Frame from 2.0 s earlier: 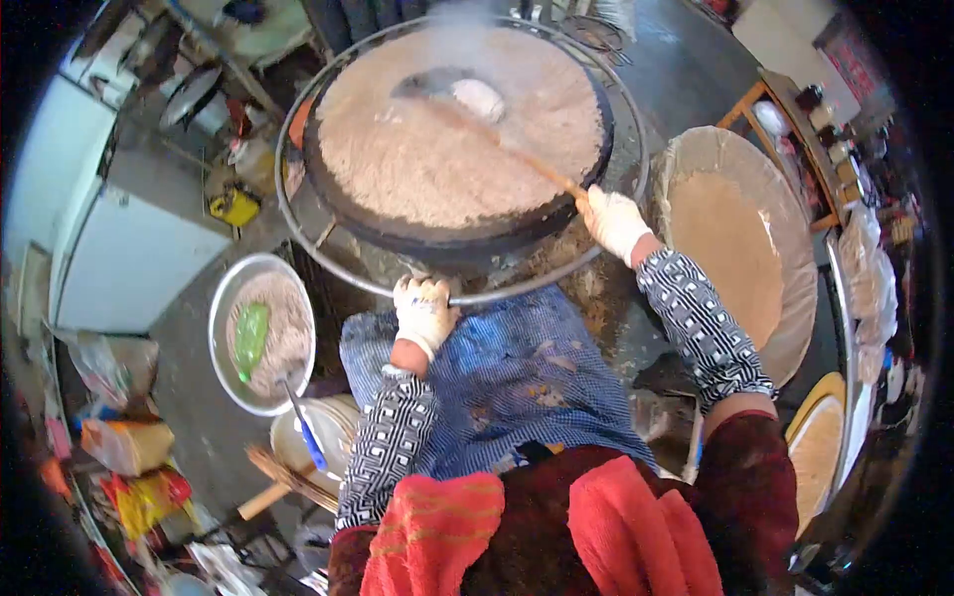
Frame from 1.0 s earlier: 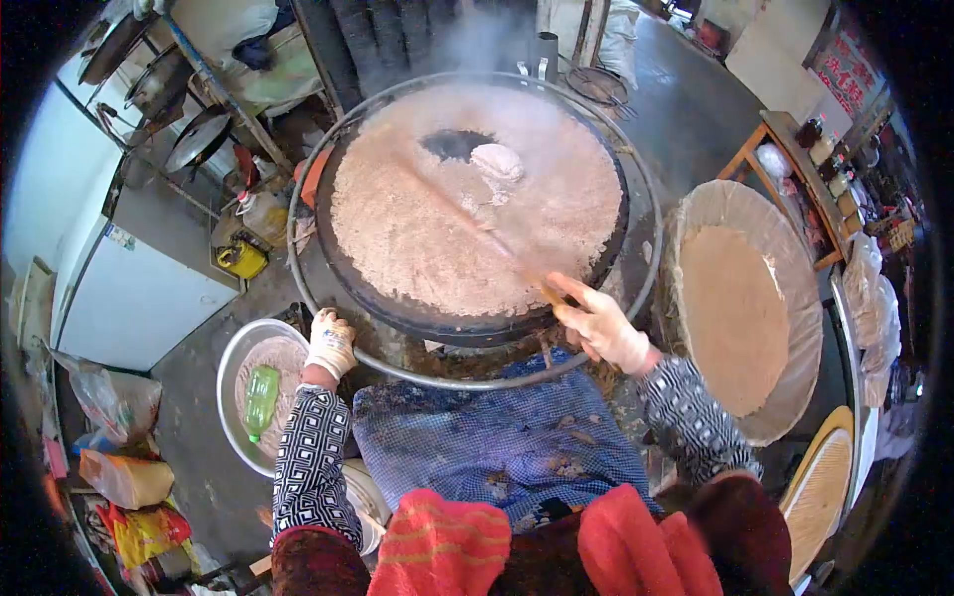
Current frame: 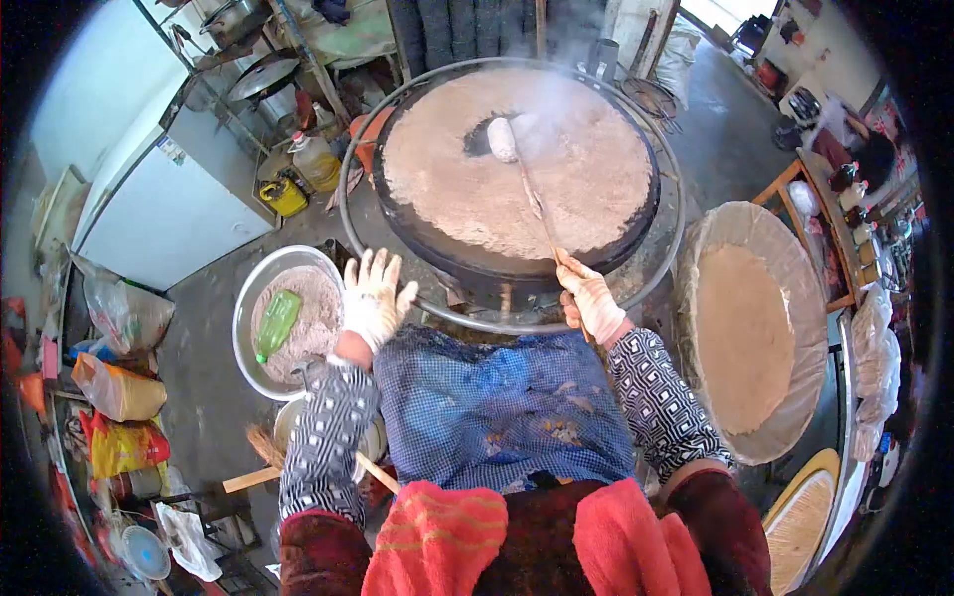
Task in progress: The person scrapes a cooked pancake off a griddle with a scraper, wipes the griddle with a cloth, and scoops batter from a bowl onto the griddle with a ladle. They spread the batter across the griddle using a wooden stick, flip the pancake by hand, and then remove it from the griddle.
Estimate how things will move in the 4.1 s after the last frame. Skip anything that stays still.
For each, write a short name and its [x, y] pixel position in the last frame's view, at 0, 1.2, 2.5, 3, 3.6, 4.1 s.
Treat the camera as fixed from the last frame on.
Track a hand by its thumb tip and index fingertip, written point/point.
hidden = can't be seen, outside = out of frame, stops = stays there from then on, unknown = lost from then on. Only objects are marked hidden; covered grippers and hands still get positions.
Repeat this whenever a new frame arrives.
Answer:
short wooden spreading stick: [540, 213] [587, 275] [607, 241] [508, 251] [354, 335] [535, 192]
metal ladle with blue handle: [309, 381] [306, 391] [434, 215] [337, 272] [326, 373] [327, 372]
left hand: [410, 286]/[395, 260] [325, 421]/[313, 404] [420, 226]/[427, 225] [324, 290]/[336, 289] [332, 385]/[331, 378] [420, 309]/[414, 290]
right hand: [558, 269]/[554, 256] [579, 324]/[579, 307] [618, 283]/[615, 265] [551, 310]/[540, 301] [400, 363]/[396, 352] [579, 258]/[572, 245]

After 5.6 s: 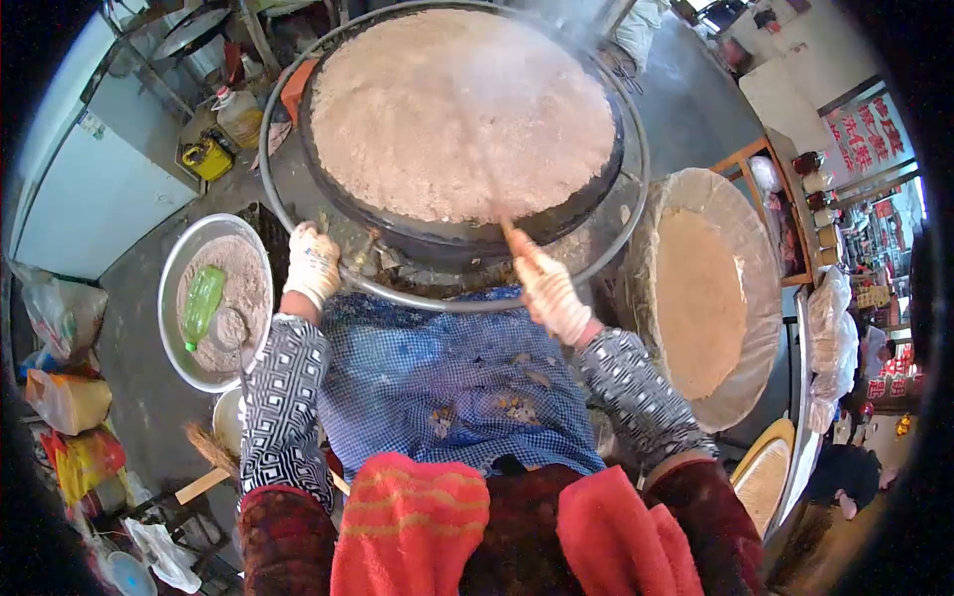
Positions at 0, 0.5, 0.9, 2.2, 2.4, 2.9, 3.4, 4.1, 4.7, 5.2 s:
round rotating griddle with metal ring: [462, 122] [471, 127] [477, 123] [469, 123] [468, 125] [462, 126] [462, 123] [483, 121] [491, 138] [491, 183]
short wooden spreading stick: [501, 206] [565, 158] [428, 189] [445, 189] [430, 165] [563, 125] [526, 154] [369, 210] [576, 155] [626, 158]
left hand: [336, 265]/[333, 255] [385, 293]/[375, 259] [466, 319]/[448, 304] [474, 320]/[465, 292] [474, 313]/[445, 298] [528, 326]/[502, 294] [498, 320]/[480, 300] [324, 262]/[323, 241] [419, 310]/[410, 297] [350, 296]/[348, 284]
right hand: [515, 263]/[510, 236] [584, 236]/[582, 216] [490, 289]/[482, 263] [505, 288]/[496, 261] [497, 271]/[493, 236] [596, 226]/[605, 191] [574, 254]/[568, 213] [435, 294]/[423, 280] [626, 235]/[621, 221] [635, 217]/[633, 199]

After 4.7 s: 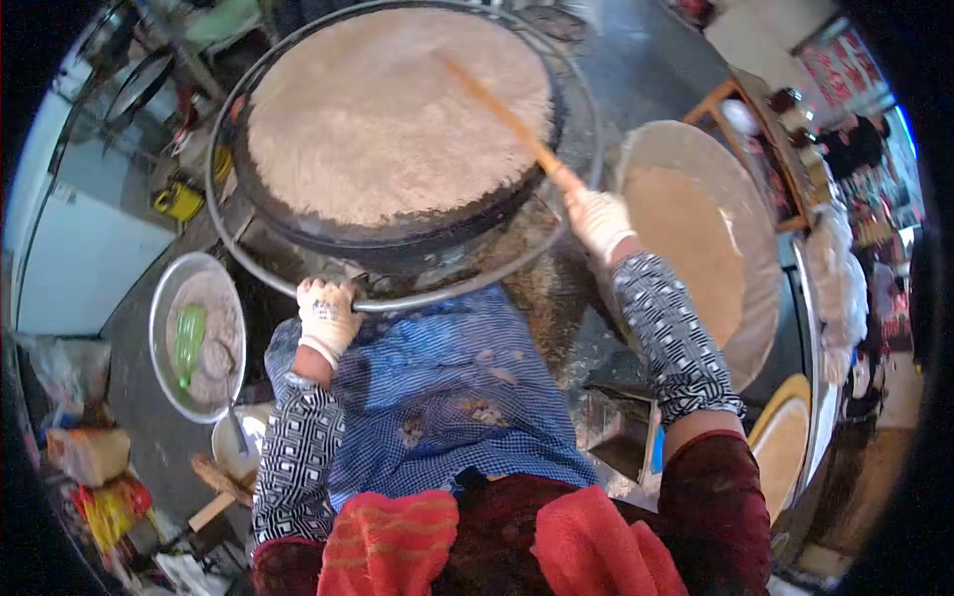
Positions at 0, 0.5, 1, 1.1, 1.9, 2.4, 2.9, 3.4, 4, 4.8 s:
round rotating griddle with metal ring: [398, 122] [418, 169] [406, 162] [406, 162] [406, 162] [406, 162] [406, 162] [406, 162] [406, 162] [382, 153]
short wooden spreading stick: [510, 122] [568, 114] [360, 312] [370, 404] [328, 487] [308, 528] stops
long flat wooden stick: [352, 501] [352, 501] [352, 501] [352, 501] hidden hidden [309, 503] [397, 425] [448, 232] [532, 230]
left hand: [360, 311]/[350, 299] [300, 307]/[297, 296] [413, 292]/[420, 298] [458, 348]/[470, 337] [453, 399]/[450, 386] [395, 464]/[387, 446] [346, 533]/[330, 526] [351, 475]/[344, 465] [337, 467]/[327, 453] [326, 343]/[312, 329]
right hand: [571, 196]/[565, 182] [589, 176]/[583, 158] [467, 421]/[445, 393] [445, 474]/[432, 461] [586, 415]/[597, 399] [519, 398]/[517, 387] [338, 521]/[329, 511] [546, 446]/[545, 432] [463, 421]/[438, 386] [553, 378]/[546, 362]

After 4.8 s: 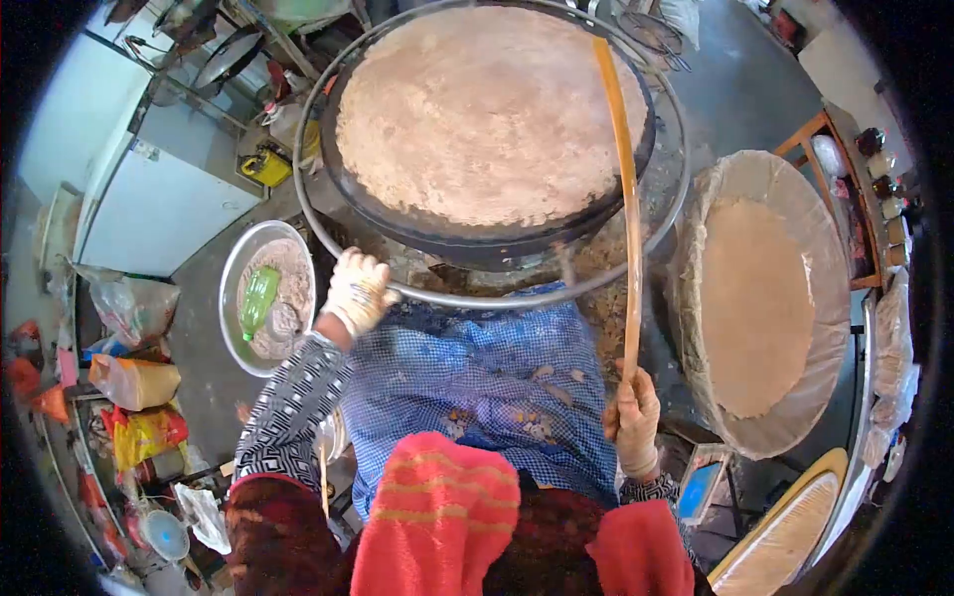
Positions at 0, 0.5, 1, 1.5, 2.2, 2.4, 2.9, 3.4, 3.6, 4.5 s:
round rotating griddle with metal ring: [489, 122] [490, 123] [490, 123] [490, 123] [490, 123] [490, 123] [490, 123] [485, 122] [492, 127] [514, 126]
long flat wooden stick: [630, 223] [645, 266] [514, 238] [551, 247] [423, 276] [534, 268] [447, 271] [418, 222] [390, 280] [535, 216]
left hand: [395, 296]/[384, 278] [645, 287]/[659, 220] [497, 217]/[496, 166] [547, 261]/[544, 179] [416, 257]/[394, 198] [526, 278]/[519, 206] [433, 257]/[419, 208] [437, 309]/[420, 292] [509, 337]/[498, 297] [524, 188]/[519, 142]
right hand: [622, 383]/[617, 366] [642, 428]/[651, 392] [556, 356]/[551, 324] [565, 406]/[581, 370] [486, 381]/[485, 343] [558, 428]/[570, 391] [516, 393]/[513, 357] [470, 347]/[470, 311] [484, 388]/[481, 351] [573, 314]/[562, 285]

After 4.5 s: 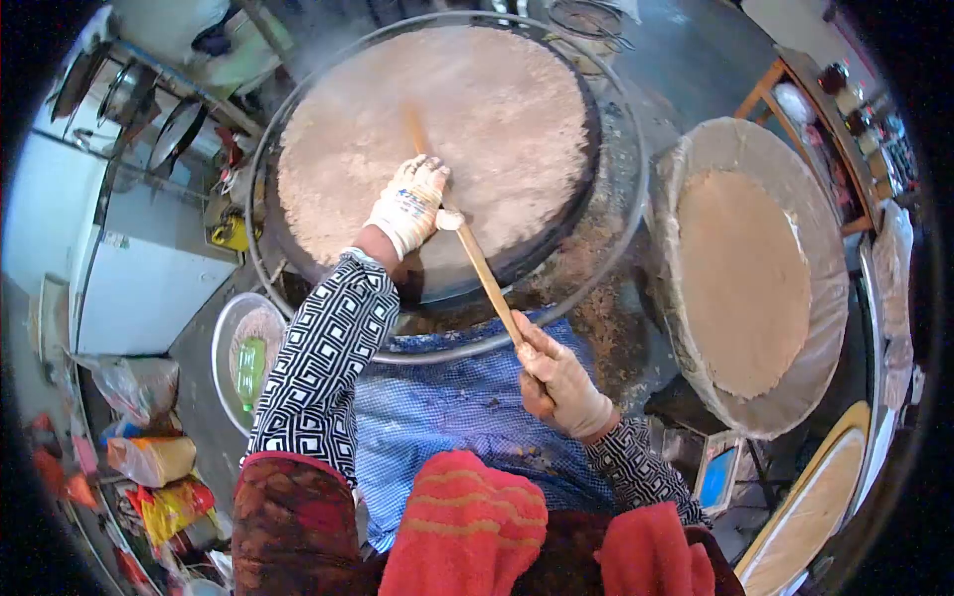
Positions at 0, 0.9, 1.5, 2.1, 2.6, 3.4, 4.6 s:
round rotating griddle with metal ring: [435, 156] [386, 180] [384, 214] [384, 214] [386, 189] [401, 181] [401, 181]
long flat wooden stick: [473, 250] [480, 215] [417, 423] [434, 371] [391, 315] [518, 305] [396, 265]
left hand: [460, 221]/[446, 172] [317, 391]/[301, 375] [441, 468]/[405, 418] [424, 343]/[400, 280] [323, 374]/[314, 355] [509, 283]/[504, 214] [391, 252]/[374, 199]
right hand: [524, 354]/[513, 321] [530, 312]/[537, 265] [529, 533]/[528, 500] [516, 494]/[500, 460] [445, 414]/[444, 377] [546, 432]/[542, 393] [456, 372]/[448, 341]

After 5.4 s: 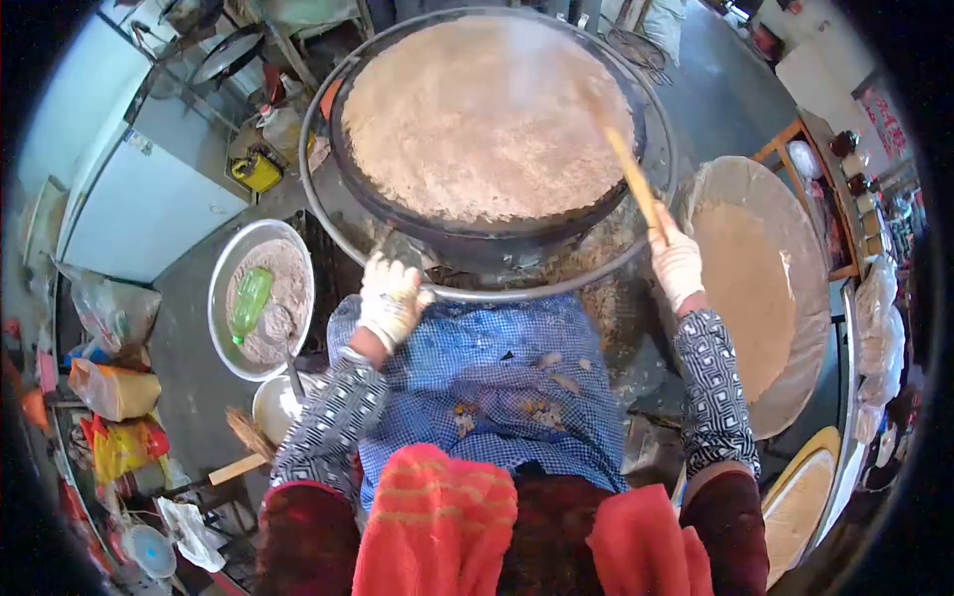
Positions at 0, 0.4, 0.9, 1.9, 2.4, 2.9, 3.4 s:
round rotating griddle with metal ring: [487, 125] [510, 122] [510, 122] [491, 124] stops
long flat wooden stick: [623, 156] [616, 260] [542, 214] [515, 217] [542, 278] [622, 248] [505, 175]
left hand: [430, 297]/[414, 280] [606, 266]/[613, 208] [520, 195]/[511, 156] [524, 308]/[505, 281] [518, 267]/[531, 222] [612, 232]/[619, 178] [491, 160]/[480, 122]
right hand: [650, 234]/[654, 208] [620, 404]/[622, 378] [614, 316]/[591, 298] [578, 379]/[575, 346] [587, 412]/[573, 386] [613, 373]/[611, 344] [552, 260]/[540, 244]

